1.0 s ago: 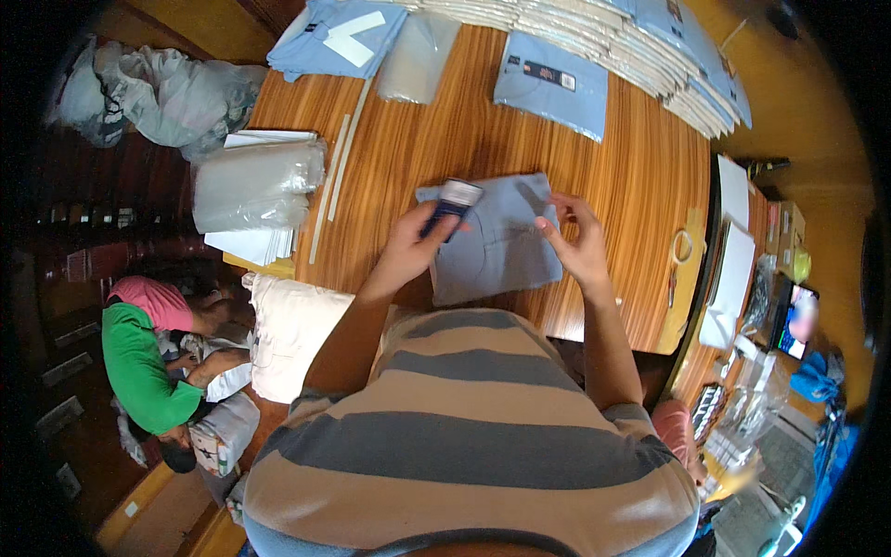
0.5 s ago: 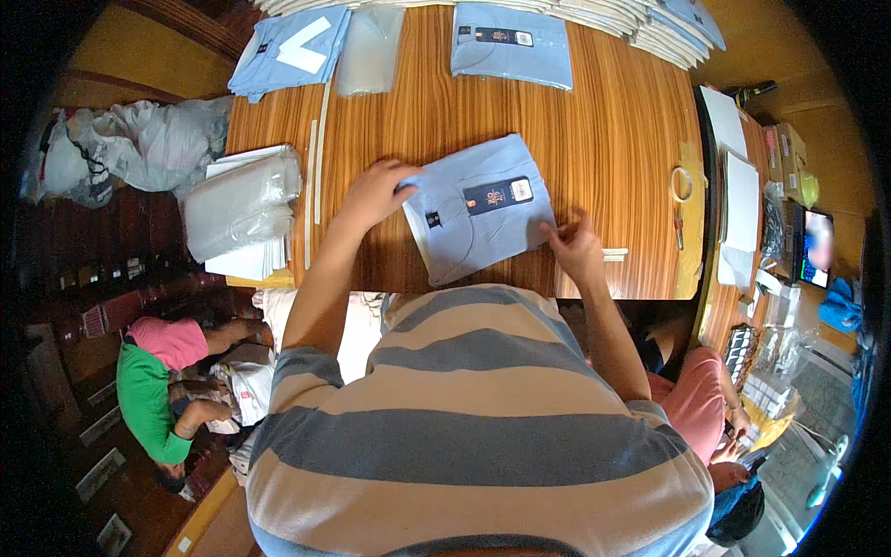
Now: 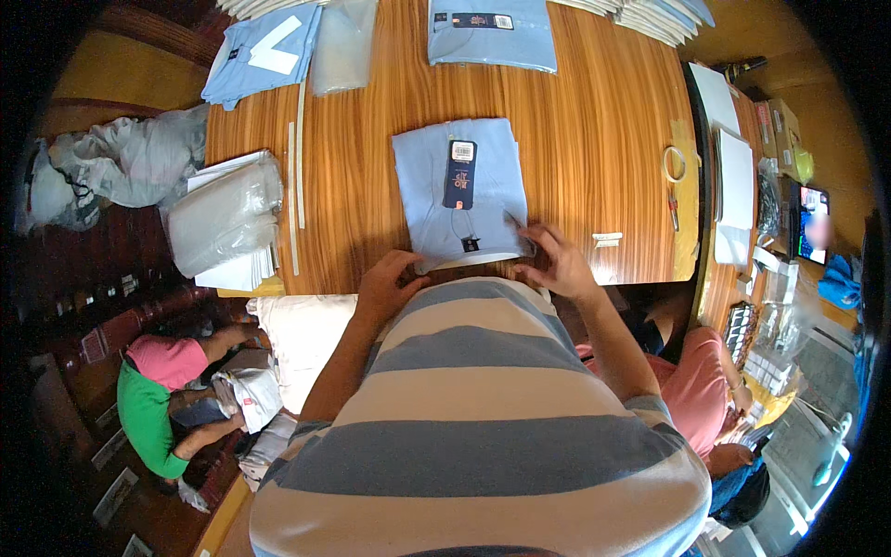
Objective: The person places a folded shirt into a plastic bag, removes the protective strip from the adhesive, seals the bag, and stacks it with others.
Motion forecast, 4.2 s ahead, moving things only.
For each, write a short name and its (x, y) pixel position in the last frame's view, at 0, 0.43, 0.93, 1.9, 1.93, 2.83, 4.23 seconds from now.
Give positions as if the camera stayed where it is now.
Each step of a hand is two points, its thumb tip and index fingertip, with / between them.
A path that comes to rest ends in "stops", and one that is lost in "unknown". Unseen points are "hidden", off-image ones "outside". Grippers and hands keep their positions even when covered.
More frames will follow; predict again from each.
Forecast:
clear plastic bag: (343, 45) (343, 45) (343, 45) (458, 34) (462, 39) (445, 177) (446, 82)
left hand: (425, 279)/(419, 259) (421, 266)/(414, 256) (411, 217)/(397, 221) (441, 69)/(433, 60) (438, 75)/(431, 63) (410, 99)/(412, 130) (405, 94)/(403, 93)
right hand: (524, 259)/(529, 229) (527, 246)/(532, 239) (390, 68)/(397, 63) (532, 4)/(516, 8) (543, 12)/(533, 12) (546, 148)/(533, 136) (491, 82)/(493, 89)

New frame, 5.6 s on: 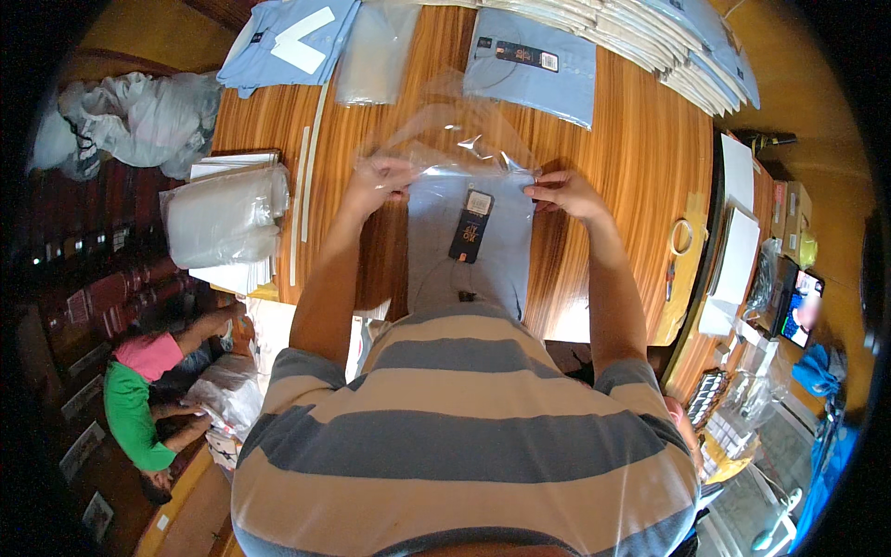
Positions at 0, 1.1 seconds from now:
left hand: (416, 175)/(413, 172) (421, 210)/(408, 187)
right hand: (526, 190)/(533, 189) (523, 211)/(532, 190)

